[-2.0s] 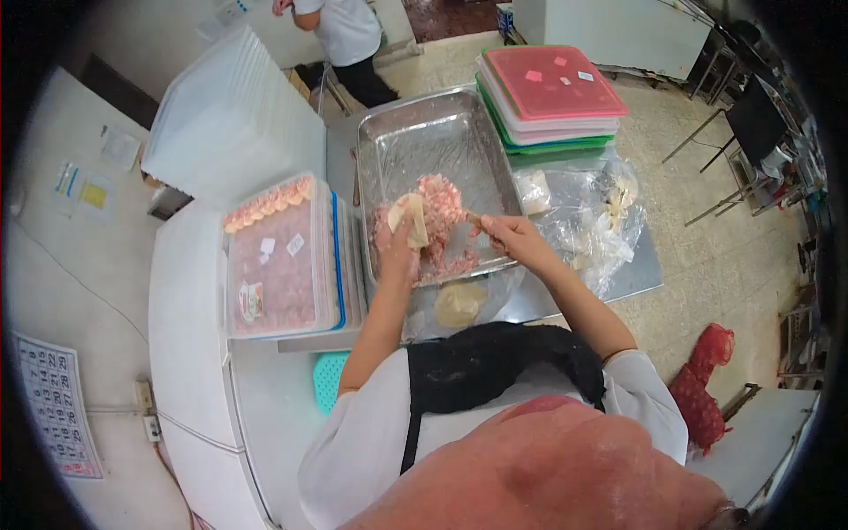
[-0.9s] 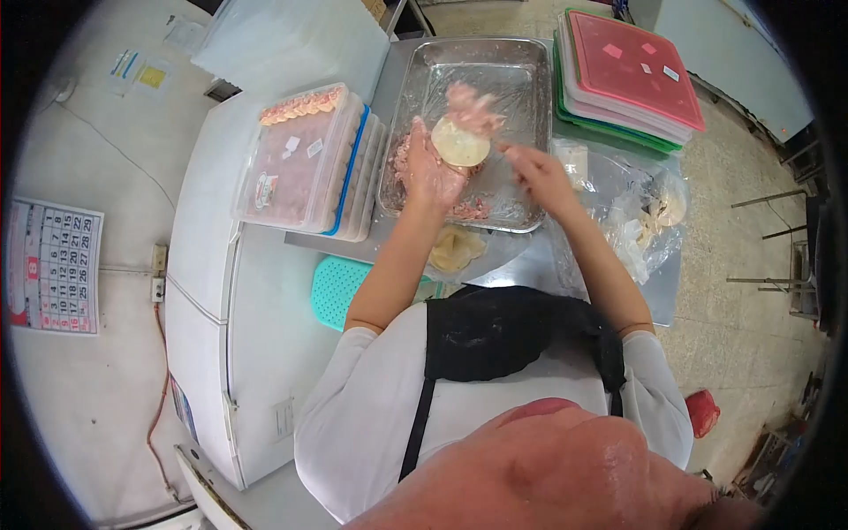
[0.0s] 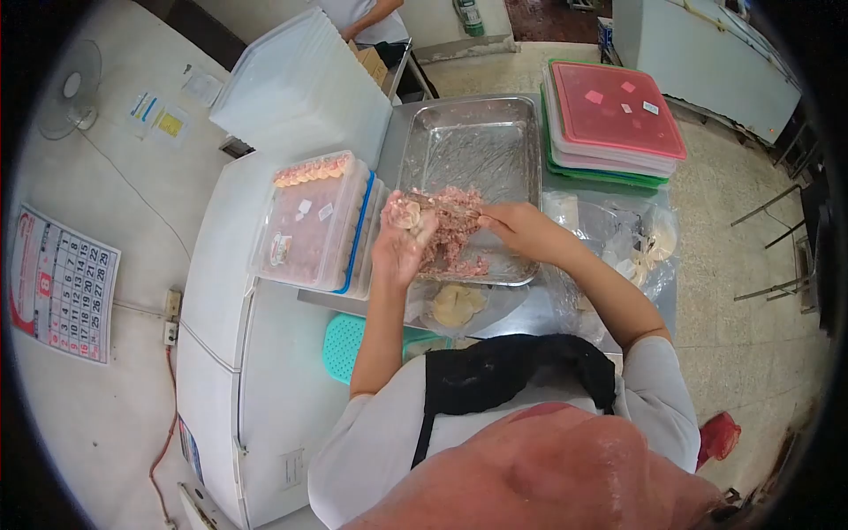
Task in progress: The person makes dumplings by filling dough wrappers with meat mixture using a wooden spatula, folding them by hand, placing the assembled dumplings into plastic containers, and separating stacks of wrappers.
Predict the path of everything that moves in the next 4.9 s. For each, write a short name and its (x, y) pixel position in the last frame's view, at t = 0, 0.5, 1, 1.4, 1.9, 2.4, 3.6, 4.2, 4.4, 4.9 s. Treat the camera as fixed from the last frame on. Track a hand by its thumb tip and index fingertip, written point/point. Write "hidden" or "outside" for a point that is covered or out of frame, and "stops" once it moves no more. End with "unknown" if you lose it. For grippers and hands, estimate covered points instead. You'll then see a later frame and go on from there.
wooden-handled spatula: (458, 209) (464, 234) (486, 216) (429, 238) (351, 253) (489, 292) (521, 241) (505, 261) (465, 269) (425, 263)
dumpling wrapper with meat filling: (405, 213) (418, 238) (399, 233) (393, 240) (319, 243) (312, 185) hidden hidden hidden hidden
dumpling wrapper with meat filling: hidden hidden hidden hidden hidden hidden hidden (447, 302) (437, 298) (396, 287)
left hand: (389, 218)/(402, 194) (434, 252)/(433, 238) (415, 240)/(398, 208) (410, 253)/(409, 238) (334, 263)/(338, 237) (317, 199)/(315, 174) (351, 193)/(349, 186) (440, 305)/(444, 293) (432, 304)/(436, 291) (395, 289)/(410, 287)
right hand: (482, 225)/(478, 215) (487, 242)/(478, 233) (509, 229)/(506, 223) (460, 254)/(458, 235) (375, 273)/(380, 254) (491, 325)/(493, 317) (521, 239)/(534, 238) (523, 260)/(529, 258) (481, 275)/(489, 275) (430, 263)/(442, 269)

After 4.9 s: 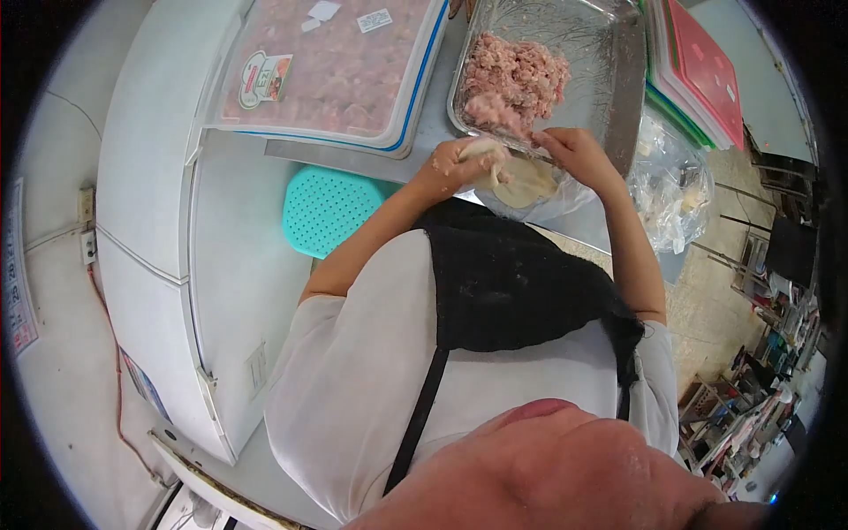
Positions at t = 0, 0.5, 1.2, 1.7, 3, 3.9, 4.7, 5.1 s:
wooden-handled spatula: (522, 131) (561, 88) (571, 114) (593, 140) (587, 111) (601, 163) (622, 148) (603, 94)
dumpling wrapper with meat filling: (485, 155) (538, 83) (521, 84) (552, 122) (532, 89) outside outside outside
left hand: (494, 161)/(501, 157) (484, 31)/(541, 41) (486, 46)/(522, 53) (563, 145)/(555, 108) (545, 118)/(534, 70) outside outside (563, 141)/(573, 120)
right hand: (539, 136)/(540, 144) (574, 110)/(560, 113) (602, 138)/(597, 118) (622, 162)/(605, 147) (616, 132)/(613, 118) (599, 196)/(587, 180) (629, 181)/(613, 170) (622, 101)/(628, 106)

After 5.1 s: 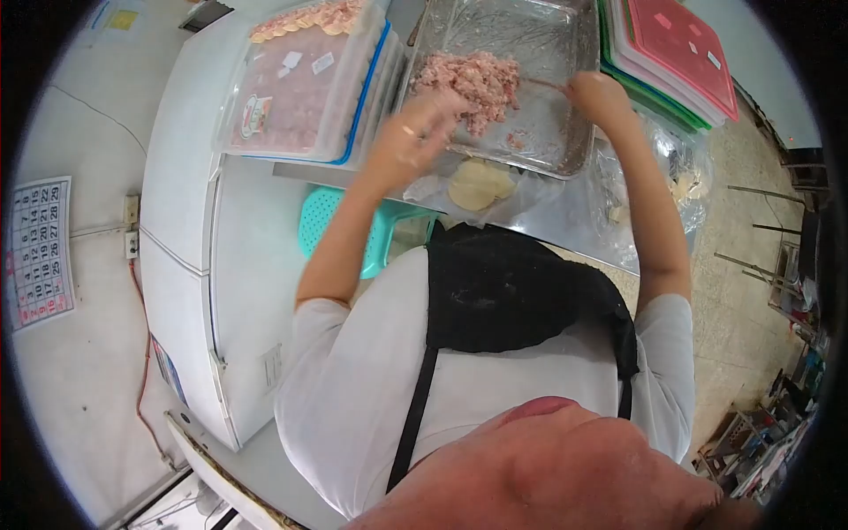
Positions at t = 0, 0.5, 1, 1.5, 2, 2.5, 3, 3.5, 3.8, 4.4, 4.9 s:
wooden-handled spatula: (545, 83) (537, 97) (523, 147) (519, 150) (487, 145) (478, 100) (485, 91) (498, 108) (488, 98) (494, 101) (491, 54)
dumpling wrapper with meat filling: hidden hidden (468, 172) (465, 173) (414, 117) (423, 79) (424, 75) (452, 96) (449, 94) (450, 96) (339, 89)
left hand: (453, 128)/(460, 107) (474, 193)/(475, 180) (450, 162)/(456, 155) (452, 170)/(458, 159) (397, 113)/(403, 104) (369, 62)/(418, 50) (386, 50)/(426, 43) (471, 123)/(475, 88) (467, 108)/(457, 90) (478, 118)/(473, 86) (351, 107)/(371, 59)
right hand: (564, 86)/(576, 90) (558, 111)/(563, 112) (553, 153)/(559, 153) (540, 160)/(556, 165) (505, 147)/(514, 152) (506, 113)/(504, 96) (521, 101)/(517, 84) (524, 122)/(518, 109) (531, 108)/(521, 90) (535, 122)/(524, 104) (527, 88)/(527, 70)

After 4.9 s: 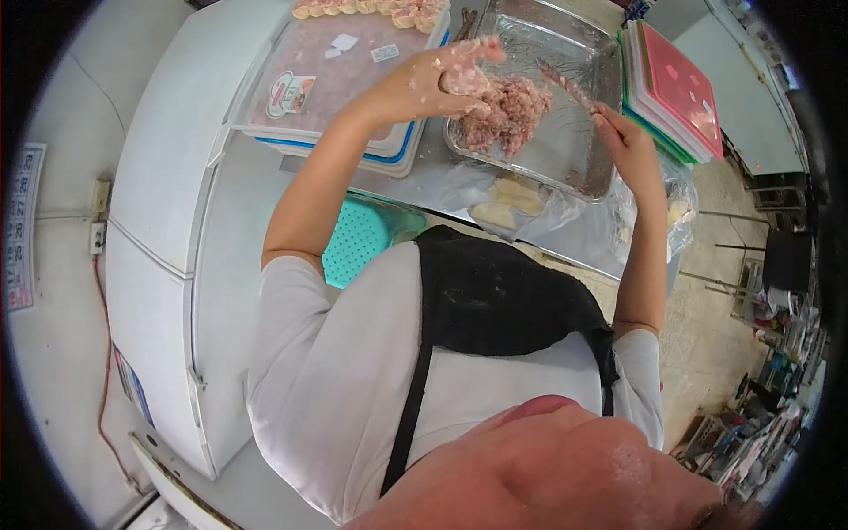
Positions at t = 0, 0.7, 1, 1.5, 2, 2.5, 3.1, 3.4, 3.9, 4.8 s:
wooden-handled spatula: (570, 87) (587, 149) (582, 176) (434, 45) (402, 11) (403, 7) (385, 7) outside (572, 116) (551, 149)
dumpling wrapper with meat filling: (461, 81) (356, 15) (377, 15) stops
left hand: (490, 103)/(499, 63) (355, 34)/(356, 10) (379, 23)/outside (372, 23)/outside (375, 20)/outside (367, 7)/outside outside (368, 8)/outside (373, 26)/outside (452, 78)/(454, 65)
right hand: (598, 124)/(595, 108) (585, 178)/(581, 167) (574, 207)/(570, 194) (457, 76)/(468, 64) (410, 17)/(421, 16) (418, 16)/(435, 12) (406, 19)/(420, 10) (412, 16)/(421, 1) (582, 141)/(589, 135) (570, 161)/(572, 163)

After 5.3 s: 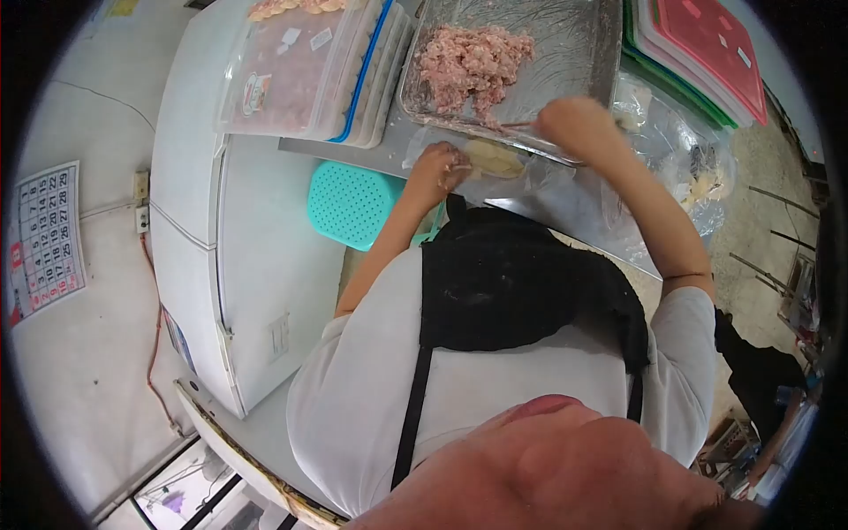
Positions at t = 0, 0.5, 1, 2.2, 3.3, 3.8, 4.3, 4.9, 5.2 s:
wooden-handled spatula: (517, 125) (511, 109) (461, 120) (481, 73) (468, 66) (525, 67) (519, 81) (535, 90) (522, 119)
dumpling wrapper with meat filling: (461, 168) (448, 140) (412, 139) (440, 61) (438, 64) (432, 71) (448, 72) (273, 59) (246, 48)
left hand: (466, 173)/(465, 160) (434, 146)/(433, 138) (407, 143)/(406, 134) (390, 23)/(442, 24) (453, 81)/(450, 64) (461, 80)/(452, 47) (469, 91)/(472, 61) (288, 79)/(285, 53) (257, 53)/(252, 25)
right hand: (554, 121)/(560, 123) (532, 111)/(545, 113) (482, 124)/(494, 128) (506, 100)/(506, 83) (506, 93)/(490, 69) (548, 91)/(542, 78) (558, 100)/(552, 78) (544, 124)/(539, 107) (521, 156)/(517, 140)

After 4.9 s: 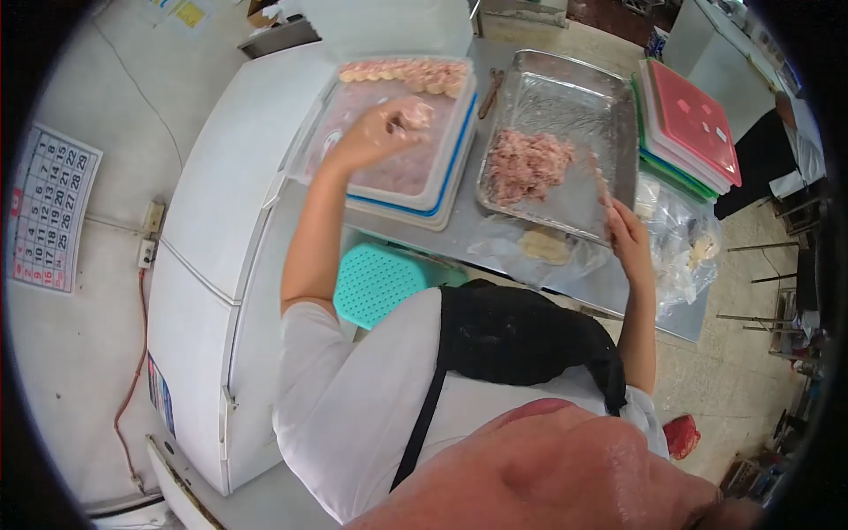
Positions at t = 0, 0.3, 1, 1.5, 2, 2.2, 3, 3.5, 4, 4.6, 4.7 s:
wooden-handled spatula: (603, 185) (595, 207) (572, 206) (533, 189) (553, 195) (551, 197) (537, 212) (541, 203) (552, 173) (564, 163) (547, 167)
dumpling wrapper with meat filling: (413, 115) (358, 99) (397, 81) stops
dumpling wrapper with meat filling: hidden hidden hidden hidden (549, 237) (550, 236) (530, 232) (473, 214) (520, 187) (514, 173) (523, 169)
left hand: (424, 139)/(421, 114) (369, 108)/(365, 79) (391, 86)/(399, 55) (530, 260)/(536, 245) (539, 245)/(539, 234) (538, 239)/(539, 231) (526, 235)/(531, 230) (466, 205)/(477, 199) (511, 187)/(520, 183) (501, 159)/(516, 154) (499, 151)/(521, 144)
right hand: (611, 210)/(602, 199) (595, 234)/(588, 224) (577, 241)/(582, 227) (543, 195)/(551, 198) (565, 193)/(574, 196) (566, 200)/(574, 201) (553, 208)/(557, 215) (559, 205)/(567, 210) (545, 190)/(544, 193) (573, 179)/(565, 185) (562, 186)/(556, 192)

